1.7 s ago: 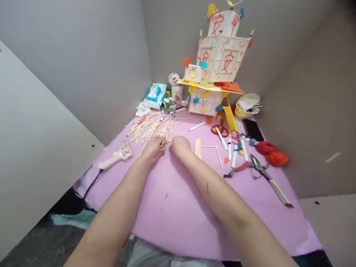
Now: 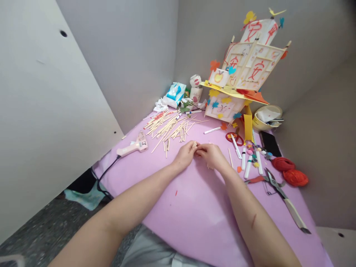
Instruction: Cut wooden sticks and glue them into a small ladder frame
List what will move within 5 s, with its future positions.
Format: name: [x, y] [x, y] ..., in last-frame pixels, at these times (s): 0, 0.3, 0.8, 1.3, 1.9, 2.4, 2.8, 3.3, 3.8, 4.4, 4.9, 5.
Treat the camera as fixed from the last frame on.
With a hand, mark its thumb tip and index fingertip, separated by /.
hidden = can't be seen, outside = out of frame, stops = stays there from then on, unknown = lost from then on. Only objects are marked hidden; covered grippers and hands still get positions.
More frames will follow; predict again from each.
bunch of short wooden sticks: [196, 145] [196, 155] [199, 167] [175, 139] [195, 148] [192, 150] stops
left hand: [199, 146]/[201, 146] [197, 157]/[201, 160] [195, 172]/[204, 172] [179, 141]/[182, 141] [197, 150]/[200, 148] [194, 152]/[197, 144] [194, 154]/[195, 150] [194, 156]/[196, 151] [195, 156]/[197, 153] [193, 155]/[196, 155] [191, 155]/[192, 158] [191, 154]/[191, 158]
right hand: [200, 150]/[197, 152] [198, 139]/[195, 140] [168, 143]/[171, 143] [178, 141]/[181, 142] [198, 152]/[197, 151] [195, 154]/[193, 152] [194, 154]/[191, 153] [193, 155]/[189, 154] [194, 155]/[197, 155] [195, 153]/[196, 149] [190, 152]/[189, 153] [190, 153]/[189, 153]

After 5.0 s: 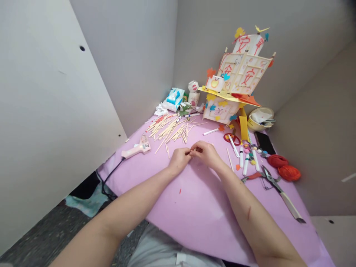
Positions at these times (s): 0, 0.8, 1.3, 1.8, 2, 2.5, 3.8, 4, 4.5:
right hand: [192, 152]/[191, 152] [194, 152]/[191, 151] [193, 153]/[191, 151] [156, 131]/[155, 133] [152, 132]/[152, 136] [153, 131]/[153, 134] [198, 152]/[199, 152] [197, 152]/[198, 151] [197, 148]/[196, 147]

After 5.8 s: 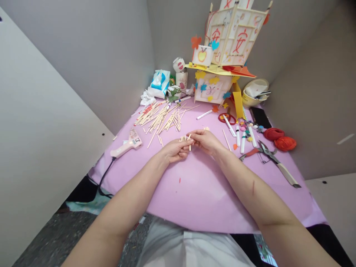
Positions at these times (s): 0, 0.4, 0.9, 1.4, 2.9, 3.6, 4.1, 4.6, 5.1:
red-handled pruning shears: [266, 151] [265, 151] [281, 152] [202, 143] [200, 150] [181, 171] [167, 206] [170, 214] [171, 213]
bunch of short wooden sticks: [185, 140] [184, 137] [185, 138] [181, 143] [175, 135] [161, 157] [145, 185] [140, 196] [144, 195]
left hand: [194, 141]/[191, 142] [191, 136]/[189, 141] [192, 137]/[190, 141] [192, 139]/[191, 147] [178, 129]/[179, 133] [173, 155]/[168, 159] [160, 185]/[154, 186] [153, 189]/[150, 193] [151, 185]/[151, 193]
right hand: [189, 134]/[188, 135] [260, 148]/[264, 145] [285, 163]/[289, 163] [207, 159]/[210, 155] [211, 176]/[210, 147] [200, 190]/[191, 164] [191, 216]/[179, 191] [195, 217]/[177, 195] [192, 222]/[180, 191]

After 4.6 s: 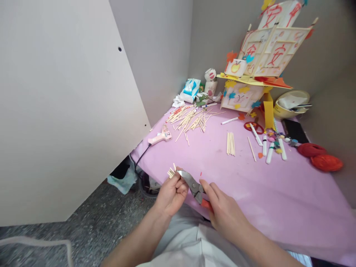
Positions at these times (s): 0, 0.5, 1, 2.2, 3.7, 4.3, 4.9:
red-handled pruning shears: [196, 188] [197, 187] [194, 186] [196, 190] [298, 178] [310, 174] [317, 175]
bunch of short wooden sticks: [172, 172] [175, 172] [174, 173] [176, 174] [187, 168] [189, 164] [200, 166]
left hand: [182, 169]/[179, 171] [180, 166]/[180, 171] [184, 171]/[181, 172] [185, 173]/[181, 174] [187, 160]/[193, 154] [192, 159]/[197, 152] [202, 160]/[207, 152]
right hand: [213, 203]/[200, 180] [211, 206]/[204, 176] [208, 205]/[201, 176] [210, 208]/[200, 181] [285, 189]/[294, 182] [298, 176]/[325, 181] [242, 179]/[240, 175]

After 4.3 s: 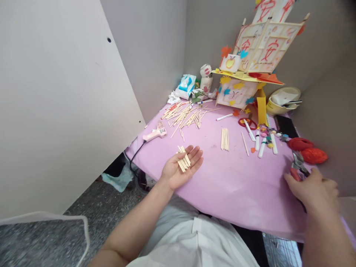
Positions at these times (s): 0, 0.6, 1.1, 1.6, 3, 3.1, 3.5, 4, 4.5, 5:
red-handled pruning shears: [299, 166] [303, 166] [303, 166] [303, 166] [303, 166] [303, 166] [303, 166] [303, 166] [303, 166] [254, 169]
bunch of short wooden sticks: [184, 159] [194, 161] [199, 168] [198, 168] [195, 164] [195, 164] [195, 165] [193, 163] [200, 159] [201, 169]
left hand: [186, 155]/[191, 147] [197, 155]/[201, 147] [201, 158]/[206, 154] [201, 159]/[203, 158] [207, 162]/[208, 166] [207, 164]/[208, 166] [207, 164]/[207, 168] [201, 159]/[202, 171] [209, 158]/[209, 167] [211, 161]/[212, 172]
right hand: [287, 169]/[312, 173] [234, 172]/[232, 169] [206, 174]/[205, 176] [207, 174]/[203, 174] [213, 171]/[210, 170] [211, 170]/[208, 170] [209, 172]/[205, 172] [249, 163]/[247, 160] [311, 180]/[314, 179] [246, 182]/[250, 174]

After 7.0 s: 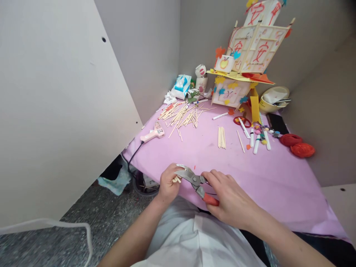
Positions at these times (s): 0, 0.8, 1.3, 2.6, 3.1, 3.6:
red-handled pruning shears: [197, 182] [204, 177] [204, 181] [207, 187] [290, 159] [288, 159]
bunch of short wooden sticks: [176, 178] [179, 175] [180, 177] [180, 178] [185, 160] [189, 155]
left hand: [182, 174]/[187, 174] [184, 172]/[190, 172] [187, 172]/[193, 172] [192, 175]/[193, 182] [194, 154]/[195, 157] [199, 151]/[199, 153]
right hand: [214, 199]/[201, 183] [212, 192]/[202, 180] [217, 199]/[204, 180] [219, 200]/[207, 186] [276, 163]/[291, 164] [273, 152]/[289, 148]

